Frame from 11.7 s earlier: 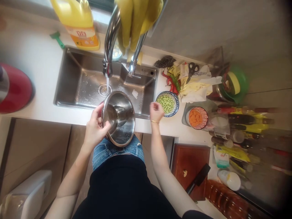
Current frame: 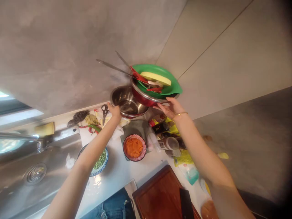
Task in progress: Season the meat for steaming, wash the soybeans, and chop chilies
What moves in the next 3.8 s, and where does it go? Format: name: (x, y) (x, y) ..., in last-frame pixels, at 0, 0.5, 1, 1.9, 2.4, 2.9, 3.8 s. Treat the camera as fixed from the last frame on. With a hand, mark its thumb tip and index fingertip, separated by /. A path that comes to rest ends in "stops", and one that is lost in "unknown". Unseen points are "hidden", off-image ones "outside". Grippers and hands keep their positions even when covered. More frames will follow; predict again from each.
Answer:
stack of bowls with green colander and utensils: (155, 84) (144, 98) (138, 106) stops
bunch of red and green chilies: (93, 128) (93, 128) (93, 128) (93, 128) (93, 128) (93, 127) (92, 136)
right hand: (164, 98)/(164, 97) (147, 108)/(151, 109) (144, 121)/(143, 124) (111, 172)/(111, 170) (91, 132)/(94, 130) (91, 137)/(97, 130) (87, 136)/(86, 137)

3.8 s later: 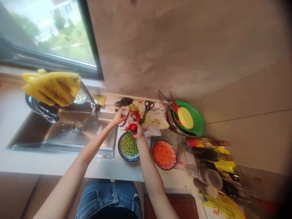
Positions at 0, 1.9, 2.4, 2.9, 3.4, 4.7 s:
bunch of red and green chilies: (133, 122) hidden (82, 122) (114, 155) outside outside
left hand: (126, 118)/(126, 111) (64, 127)/(68, 125) (65, 130)/(66, 125) (82, 143)/(85, 135) outside outside

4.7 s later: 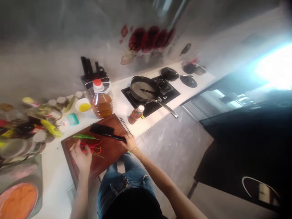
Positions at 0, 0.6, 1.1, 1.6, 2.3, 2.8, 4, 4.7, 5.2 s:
black frying pan with steel handle: (145, 89) (145, 89) (145, 92) (148, 92) (170, 110) (172, 155) hidden outside outside
left hand: (87, 146)/(80, 140) (166, 125)/(165, 119) (174, 107)/(173, 110) (180, 108)/(176, 108) (225, 137)/(214, 134) (264, 197)/(248, 190) unknown
right hand: (122, 141)/(123, 138) (173, 109)/(172, 111) (174, 111)/(175, 112) (178, 113)/(179, 113) (225, 144)/(213, 143) (265, 209)/(241, 195) unknown

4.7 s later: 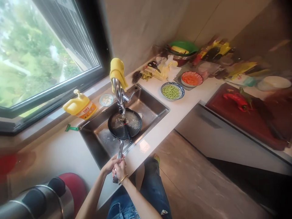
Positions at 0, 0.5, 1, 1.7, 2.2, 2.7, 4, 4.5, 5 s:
black frying pan with steel handle: (125, 124) (130, 121) (128, 121) (129, 124) (129, 126) (129, 125) (130, 121) (124, 121) (112, 130)
black spatula: (127, 130) (127, 130) (127, 130) (127, 130) (127, 130) (129, 131) (142, 122) (140, 120) (152, 114)
left hand: (123, 159)/(125, 156) (117, 148)/(119, 147) (115, 149)/(113, 148) (115, 152)/(115, 150) (117, 155)/(117, 153) (116, 156)/(116, 154) (126, 147)/(127, 148) (122, 140)/(117, 142) (103, 159)/(101, 159)

